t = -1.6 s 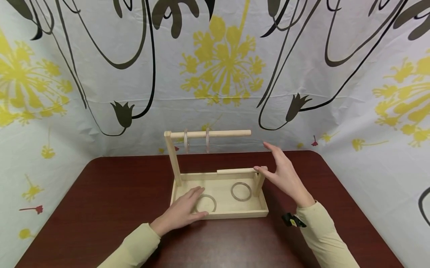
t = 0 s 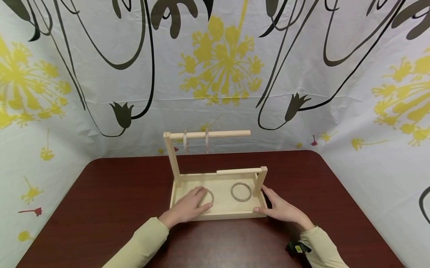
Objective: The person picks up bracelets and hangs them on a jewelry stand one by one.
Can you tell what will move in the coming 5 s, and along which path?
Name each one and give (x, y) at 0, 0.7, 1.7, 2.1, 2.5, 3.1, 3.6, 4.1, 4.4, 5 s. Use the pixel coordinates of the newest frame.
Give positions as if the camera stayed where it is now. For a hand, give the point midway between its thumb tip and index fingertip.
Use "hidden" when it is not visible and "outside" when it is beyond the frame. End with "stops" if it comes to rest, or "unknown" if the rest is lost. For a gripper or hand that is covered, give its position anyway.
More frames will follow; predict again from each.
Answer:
pale translucent bangle: (204, 199) (202, 197) (203, 196) (201, 194) (202, 190) (202, 185) (207, 183) (213, 179) (219, 176) (229, 176)
left hand: (213, 197) (211, 199) (207, 195) (208, 193) (209, 190) (209, 185) (213, 183) (217, 178) (224, 176) (234, 175)

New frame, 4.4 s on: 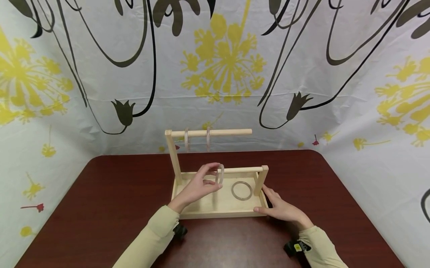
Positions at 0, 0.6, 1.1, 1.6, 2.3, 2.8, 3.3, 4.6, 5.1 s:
pale translucent bangle: (220, 175) (230, 175) (235, 175) (240, 175) (248, 174) stops
left hand: (225, 175) (235, 174) (240, 174) (245, 173) (253, 173) (250, 172) (238, 167) (228, 174) (234, 180)

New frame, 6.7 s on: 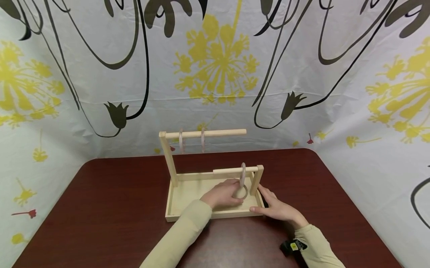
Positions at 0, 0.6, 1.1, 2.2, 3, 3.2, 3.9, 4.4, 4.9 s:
pale translucent bangle: (238, 191) (218, 192) (207, 195) (198, 193) (195, 185) (196, 184) (203, 181) (208, 178) (216, 175)
left hand: (247, 194) (226, 191) (214, 195) (204, 191) (204, 184) (203, 182) (208, 180) (212, 177) (220, 174)

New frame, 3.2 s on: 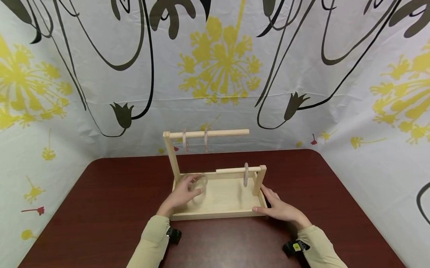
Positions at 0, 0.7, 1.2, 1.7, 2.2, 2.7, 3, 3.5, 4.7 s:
pale translucent bangle: (200, 183) (206, 181) (211, 178) (219, 175) (227, 175) (231, 174) stops
left hand: (206, 182) (211, 180) (215, 176) (223, 174) (231, 174) (235, 172) (238, 171) (238, 172) (221, 173)

